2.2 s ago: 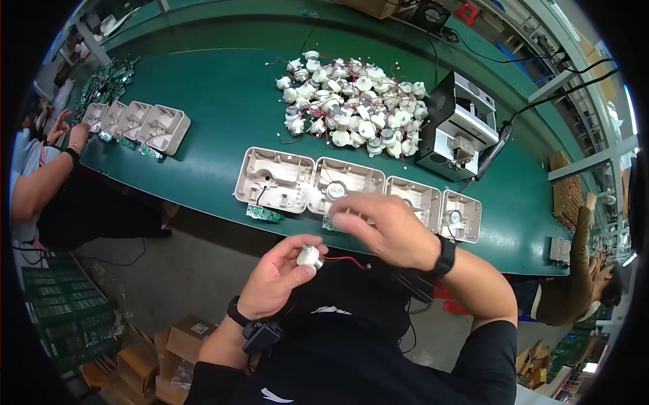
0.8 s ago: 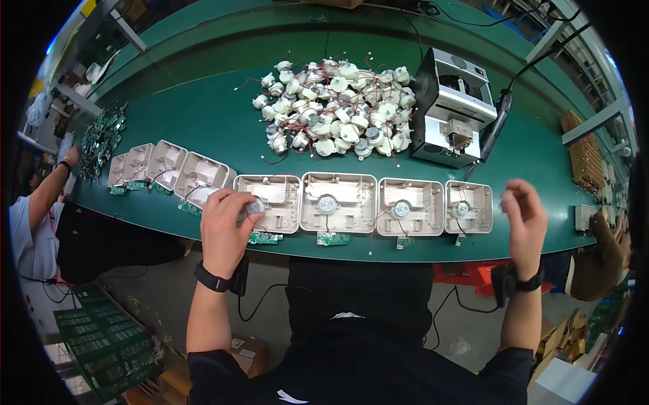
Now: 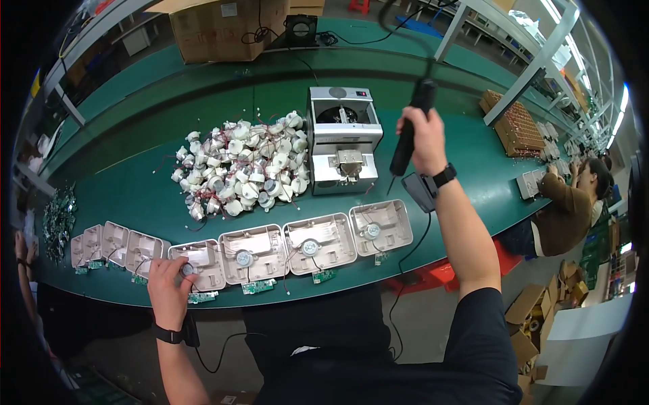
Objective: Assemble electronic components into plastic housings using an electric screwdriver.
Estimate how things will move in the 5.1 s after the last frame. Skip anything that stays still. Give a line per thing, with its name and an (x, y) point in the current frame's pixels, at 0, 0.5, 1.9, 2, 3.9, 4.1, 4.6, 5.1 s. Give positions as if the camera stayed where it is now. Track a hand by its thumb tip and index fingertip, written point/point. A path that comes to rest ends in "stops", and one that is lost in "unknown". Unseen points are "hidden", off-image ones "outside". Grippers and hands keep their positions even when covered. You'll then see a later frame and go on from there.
black electric screwdriver: (411, 132) (399, 106) hidden hidden (464, 149) (465, 147) (468, 118) (438, 119)
beige plastic housing: (197, 266) (197, 266) (197, 266) (197, 266) (197, 266) (197, 266) (197, 266) (231, 261)
small motor with red wire: (188, 269) hidden (184, 268) (183, 268) (211, 263) (213, 263) (217, 263) (222, 264)
right hand: (405, 104)/(403, 107) (393, 74)/(381, 81) unknown

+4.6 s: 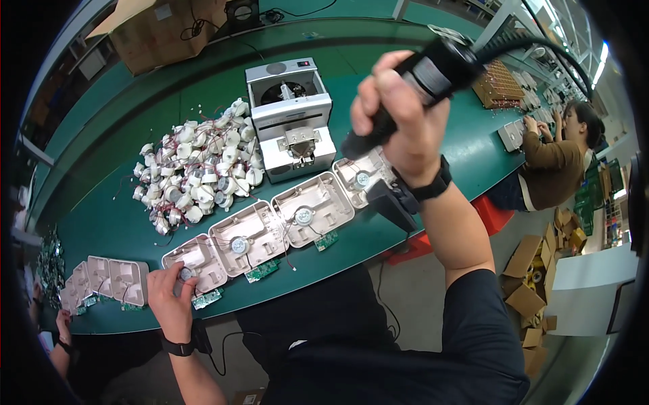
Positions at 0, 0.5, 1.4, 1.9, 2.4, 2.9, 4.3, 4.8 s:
black electric screwdriver: (411, 98) (374, 104) (399, 142) (341, 80) (402, 155) (380, 156) (356, 175) (336, 94)
beige plastic housing: (195, 266) (198, 267) (196, 266) (222, 248) (220, 249) (220, 248) (222, 245) (260, 234)
small motor with red wire: (186, 273) (190, 273) (188, 272) (212, 255) (210, 255) (210, 255) (213, 252) (250, 240)
left hand: (191, 283)/(179, 267) (190, 280)/(170, 261) (183, 276)/(170, 268) (208, 261)/(191, 250) (209, 255)/(189, 239) (209, 255)/(191, 238) (212, 252)/(192, 236) (249, 245)/(222, 227)
right hand: (381, 71)/(374, 78) (344, 87)/(340, 87) (377, 129)/(379, 125) (313, 65)/(316, 61) (388, 142)/(386, 129) (357, 149)/(360, 139) (328, 173)/(331, 156) (300, 80)/(306, 71)

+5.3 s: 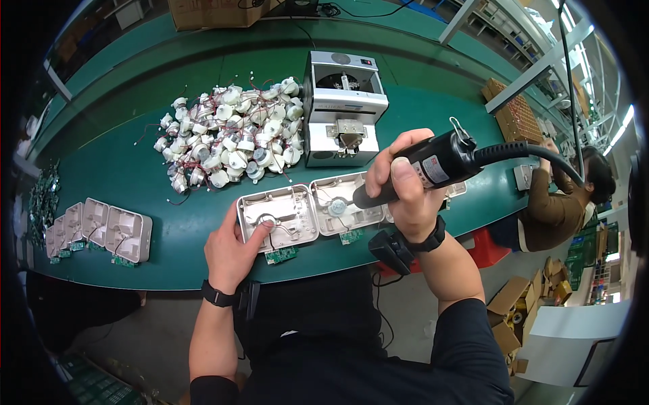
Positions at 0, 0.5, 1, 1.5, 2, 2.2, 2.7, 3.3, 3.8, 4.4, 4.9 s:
black electric screwdriver: (416, 170) (428, 154) (433, 132) (407, 169) (439, 98) (417, 85) (381, 176) (421, 135) (378, 176) (350, 179) (512, 281)
beige plastic housing: (278, 218) (281, 219) (302, 216) (303, 213) (312, 212) (323, 210) (323, 212) (328, 209) (334, 209) (328, 206) (375, 215)
small motor with red wire: (267, 223) (271, 224) (291, 219) (292, 216) (301, 216) (313, 214) (313, 214) (319, 212) (326, 212) (351, 218) (373, 223)
left hand: (269, 224)/(244, 200) (273, 225)/(247, 202) (294, 222)/(268, 198) (297, 222)/(271, 199) (306, 219)/(278, 197) (317, 216)/(290, 192) (318, 217)/(290, 192) (323, 216)/(292, 191) (332, 218)/(297, 188) (333, 214)/(302, 188) (346, 217)/(321, 192)
right hand: (393, 163)/(396, 147) (399, 145)/(397, 132) (418, 106)/(413, 99) (389, 164)/(392, 151) (420, 77)/(413, 70) (396, 65)/(393, 62) (356, 171)/(363, 152) (417, 108)/(409, 95) (389, 149)/(384, 130) (321, 174)/(333, 150) (466, 275)/(465, 251)

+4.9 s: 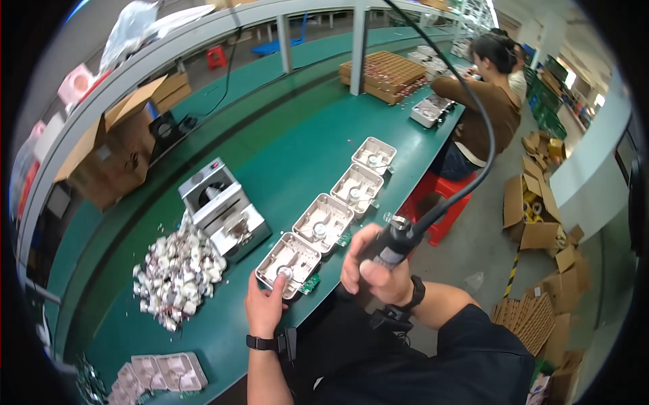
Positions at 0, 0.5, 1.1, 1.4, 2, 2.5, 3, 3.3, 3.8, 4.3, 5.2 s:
black electric screwdriver: (383, 253) (437, 264) (418, 279) (305, 223) (272, 198) (253, 207) stops
beige plastic housing: (288, 265) (340, 207) (350, 197) stops
small motor with red wire: (285, 274) (342, 205) stops
beige plastic housing: (182, 372) (182, 372) (182, 372) (182, 372) (182, 372) (182, 372) (182, 372) (186, 349) (253, 292) (264, 280) (273, 264)
beige plastic housing: (149, 372) (149, 372) (149, 372) (149, 372) (142, 369) (144, 370) (153, 369) (175, 365) (229, 325) (235, 317) (232, 306)
beige plastic housing: (130, 381) (130, 381) (130, 381) (130, 381) (130, 381) (130, 381) (130, 381) (141, 378) (182, 349) (196, 348) (206, 338)
beige plastic housing: (120, 394) (120, 394) (120, 394) (120, 394) (120, 394) (120, 394) (117, 393) (125, 388) (157, 371) (169, 373) (179, 368)
left hand: (284, 276)/(261, 270) (317, 216)/(307, 215) (280, 240)/(265, 225) (266, 327)/(240, 303) (164, 373)/(149, 370) (158, 365)/(158, 373) (124, 390)/(121, 390) (139, 389)/(135, 386) (174, 368)/(167, 366) (188, 368)/(180, 365) (141, 307)/(133, 299)
right hand: (361, 268)/(356, 248) (397, 279)/(402, 263) (369, 283)/(367, 277) (274, 185)/(283, 197) (254, 163)/(266, 179) (278, 191)/(281, 176) (241, 352)/(225, 333) (219, 361)/(198, 335) (279, 296)/(274, 271) (292, 283)/(290, 265) (333, 240)/(331, 236)

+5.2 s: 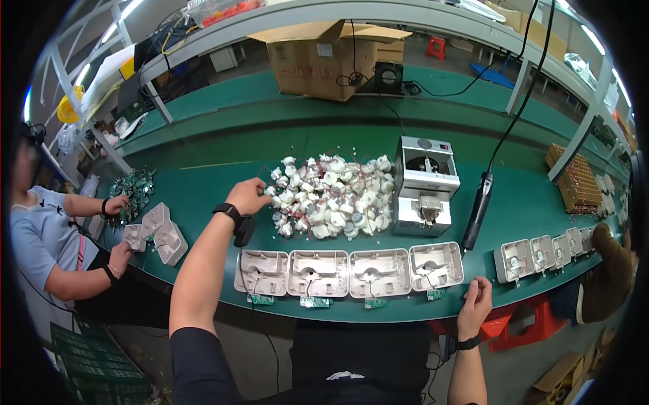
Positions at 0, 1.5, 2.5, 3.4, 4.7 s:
small motor with red wire: hidden hidden hidden (385, 287) (428, 269)
left hand: (266, 197)/(263, 185) (275, 202)/(270, 188) (245, 189)/(242, 183) (372, 287)/(388, 276) (373, 338)/(385, 316)
right hand: (475, 282)/(474, 279) (470, 287)/(469, 290) (465, 285)/(465, 289) (390, 304)/(398, 285) (437, 279)/(438, 270)

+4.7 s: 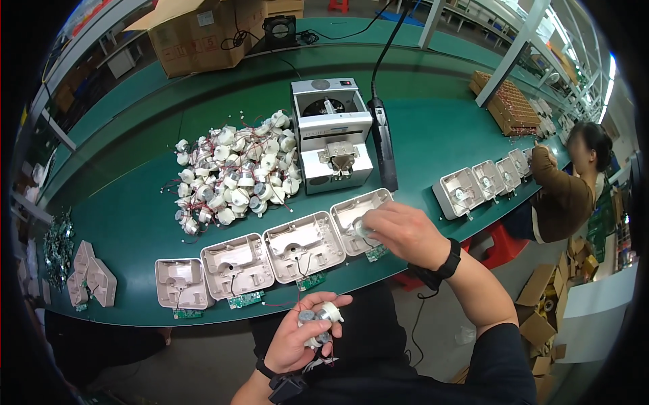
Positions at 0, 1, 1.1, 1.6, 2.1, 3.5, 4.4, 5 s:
small motor with red wire: (329, 313) (329, 313) (330, 314) (333, 294) (355, 279) (289, 253) (284, 259) hidden
small motor with red wire: (307, 318) (305, 315) (306, 317) (342, 354) (252, 337) (275, 332) (283, 327) (228, 282)
small motor with red wire: (318, 338) hidden hidden hidden hidden hidden (269, 340) (243, 350)
left hand: (325, 322)/(330, 292) (339, 321)/(325, 288) (338, 320)/(322, 289) (354, 340)/(362, 326) (273, 330)/(261, 302) (283, 338)/(279, 318) (295, 337)/(274, 312) (236, 336)/(235, 324)
right hand: (377, 234)/(374, 224) (344, 322)/(325, 304) (342, 324)/(325, 307) (340, 303)/(335, 284) (348, 292)/(352, 265) (301, 262)/(294, 251) (291, 331)/(276, 317) (234, 285)/(231, 273)

